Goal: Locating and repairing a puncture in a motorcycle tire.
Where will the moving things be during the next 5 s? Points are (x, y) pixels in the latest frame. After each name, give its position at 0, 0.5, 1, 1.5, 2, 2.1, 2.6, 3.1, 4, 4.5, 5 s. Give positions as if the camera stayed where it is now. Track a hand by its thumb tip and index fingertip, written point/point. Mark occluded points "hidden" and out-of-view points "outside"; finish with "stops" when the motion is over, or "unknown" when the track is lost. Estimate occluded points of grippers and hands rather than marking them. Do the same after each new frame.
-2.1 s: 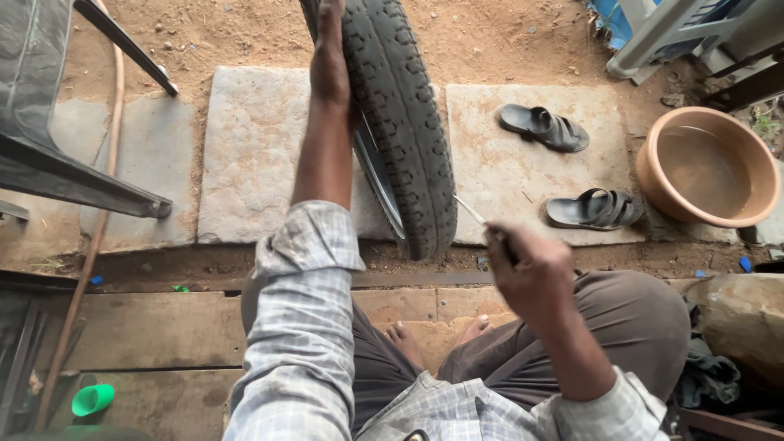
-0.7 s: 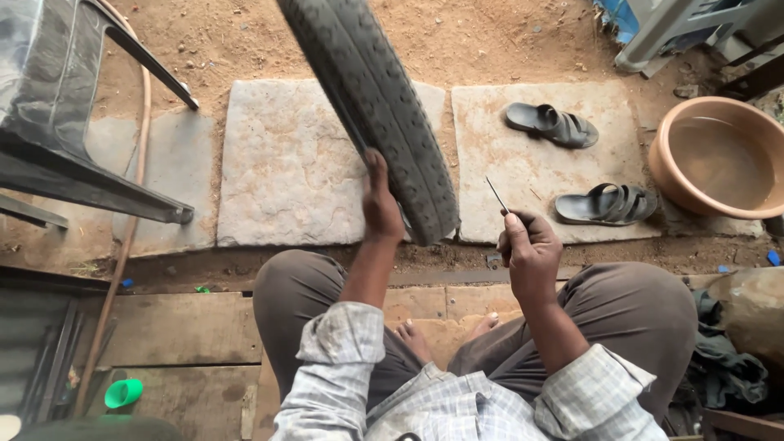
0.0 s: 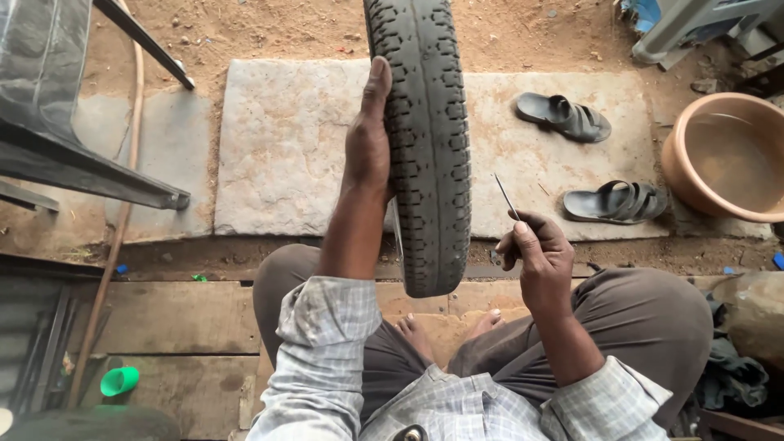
black motorcycle tire on rim: (424, 129) (417, 123) (418, 116) (421, 106) (423, 99) (423, 99) (424, 92) (405, 98) (401, 108) (403, 110) (405, 116)
metal pick with bent handle: (514, 213) (503, 220) (499, 223) (493, 196) (472, 211) (478, 207) (469, 203) (548, 201) (480, 217) (467, 210) (452, 196)
left hand: (371, 74)/(404, 57) (354, 42)/(362, 16) (354, 40)/(360, 15) (367, 47)/(390, 24) (371, 54)/(383, 29) (367, 59)/(373, 34) (367, 54)/(372, 30) (328, 21)/(345, 0) (311, 9)/outside (318, 10)/outside (320, 19)/outside
right hand: (520, 225)/(511, 216) (510, 236)/(505, 220) (504, 236)/(503, 216) (496, 209)/(480, 199) (414, 251)/(416, 254) (425, 237)/(424, 248) (412, 240)/(412, 241) (572, 208)/(579, 218) (484, 225)/(483, 215) (465, 214)/(463, 202) (451, 196)/(446, 188)

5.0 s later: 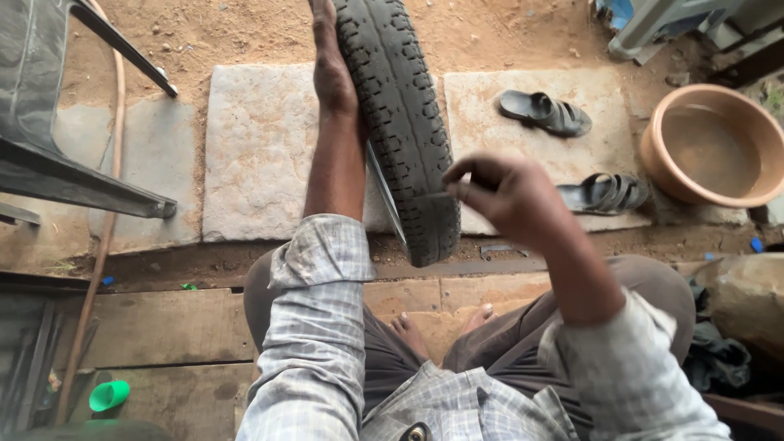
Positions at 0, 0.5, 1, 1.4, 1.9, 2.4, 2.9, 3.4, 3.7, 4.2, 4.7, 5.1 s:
black motorcycle tire on rim: (402, 116) (405, 116) (409, 104) (416, 102) (424, 142) (420, 139) (423, 140) (416, 132) (427, 133) (414, 140) stops
metal pick with bent handle: (453, 192) (451, 204) (500, 205) (520, 176) (533, 177) (544, 149) (507, 151) (422, 177) (398, 193) (519, 145) (512, 148) (506, 127)
left hand: (316, 22)/outside (317, 19)/outside (318, 51)/(377, 54) (426, 159)/(431, 147) (377, 82)/(418, 83) (372, 86)/(406, 82) (372, 86)/(414, 88) (377, 79)/(419, 87) (384, 79)/(421, 90) (359, 85)/(388, 83) (366, 87)/(397, 86) (365, 89)/(397, 83)
right hand: (453, 193)/(447, 185) (456, 197)/(455, 192) (510, 211)/(505, 202) (527, 193)/(517, 178) (547, 193)/(530, 165) (557, 160)/(546, 139) (514, 150)/(505, 137) (422, 191)/(412, 172) (427, 187)/(422, 174) (528, 148)/(521, 132) (522, 138)/(519, 131) (513, 116)/(506, 119)

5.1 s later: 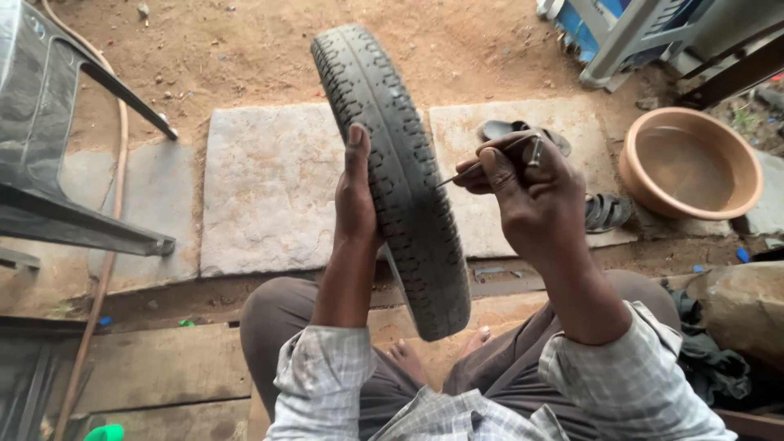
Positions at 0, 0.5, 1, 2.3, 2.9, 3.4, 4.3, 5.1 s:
black motorcycle tire on rim: (402, 178) (405, 176) (398, 176) (395, 153) stops
metal pick with bent handle: (480, 163) (480, 187) (466, 175) (517, 184) (459, 223) (455, 218) (441, 223) (463, 198)
left hand: (349, 133)/(379, 123) (350, 134)/(376, 129) (339, 137)/(364, 118) (326, 76)/(342, 61) (326, 69)/(334, 48) stops
right hand: (486, 153)/(480, 156) (484, 177)/(486, 174) (473, 162)/(473, 159) (544, 179)/(528, 175) (467, 226)/(461, 216) (438, 219)/(438, 211) (449, 223)/(443, 214) (480, 203)/(474, 192)

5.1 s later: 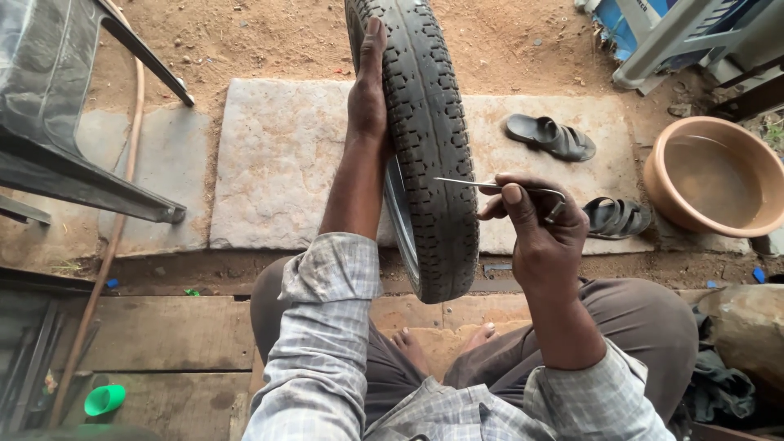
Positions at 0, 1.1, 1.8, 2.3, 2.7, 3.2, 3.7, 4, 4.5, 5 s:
black motorcycle tire on rim: (425, 141) (415, 123) (425, 121) (418, 116) (437, 147) (426, 149) (429, 147) (425, 148) (419, 143) (423, 139)
metal pick with bent handle: (496, 185) (531, 182) (513, 201) (510, 208) (528, 206) (487, 204) (454, 219) (477, 184) (466, 178) (461, 185)
left hand: (364, 41)/(373, 18) (393, 152)/(418, 137) (407, 135)/(427, 127) (400, 135)/(421, 124) (402, 109)/(431, 107) (388, 111)/(416, 113) (393, 112)/(425, 112) (390, 108)/(429, 112) (380, 101)/(402, 103) (385, 89)/(400, 94)
right hand: (513, 192)/(507, 181) (543, 197)/(538, 185) (534, 204)/(520, 198) (524, 209)/(511, 203) (555, 211)/(538, 201) (495, 209)/(484, 199) (462, 219)/(462, 212) (490, 177)/(481, 177) (480, 173)/(468, 173) (477, 182)/(464, 180)

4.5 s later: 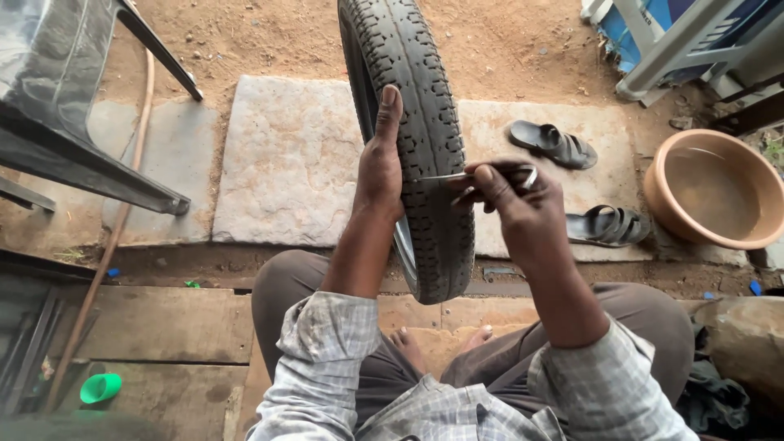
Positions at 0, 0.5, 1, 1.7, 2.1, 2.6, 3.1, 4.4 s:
black motorcycle tire on rim: (423, 141) (427, 136) (426, 137) (421, 139) (419, 135) (409, 134) (408, 132) (395, 128)
metal pick with bent handle: (468, 175) (463, 182) (471, 173) (461, 162) (461, 159) (497, 217) (508, 213) (481, 209)
left hand: (386, 97)/(408, 101) (391, 85)/(406, 93) (393, 84)/(402, 90) (381, 91)/(395, 84) (383, 80)/(400, 84) (361, 45)/(366, 30) (358, 35)/(365, 23) (347, 39)/(354, 23)
right hand: (483, 171)/(471, 171) (479, 179)/(466, 178) (481, 183)/(474, 171) (465, 158)/(458, 159) (472, 157)/(463, 164) (512, 215)/(502, 212) (514, 213)/(509, 210) (491, 203)/(481, 204)

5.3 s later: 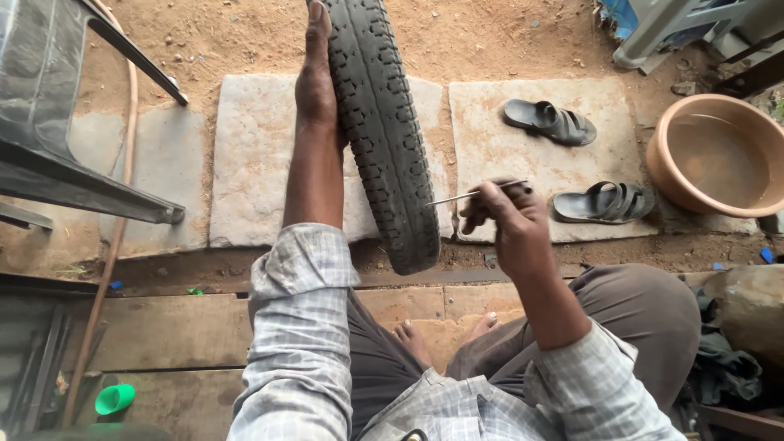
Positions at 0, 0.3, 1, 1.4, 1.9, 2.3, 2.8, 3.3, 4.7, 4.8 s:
black motorcycle tire on rim: (376, 123) (374, 123) (373, 126) (371, 127) (372, 128) (379, 114) (397, 132) (398, 138) (396, 132) (397, 131)
metal pick with bent handle: (478, 192) (479, 197) (471, 199) (465, 191) (462, 216) (501, 179) (530, 162) (519, 176) (496, 202) (479, 214)
left hand: (311, 26)/(322, 6) (307, 26)/outside (304, 26)/(322, 6) (301, 20)/outside (296, 1)/(353, 25) (343, 151)/(400, 150) (364, 99)/(384, 90) (349, 74)/(382, 69) (344, 64)/(366, 60) (345, 67)/(374, 59)
right hand: (487, 189)/(475, 198) (488, 195)/(480, 199) (479, 197)/(465, 203) (476, 184)/(463, 195) (460, 217)/(452, 216) (508, 184)/(493, 178) (546, 166)/(528, 161) (538, 174)/(518, 172) (502, 198)/(488, 197) (485, 211)/(481, 204)

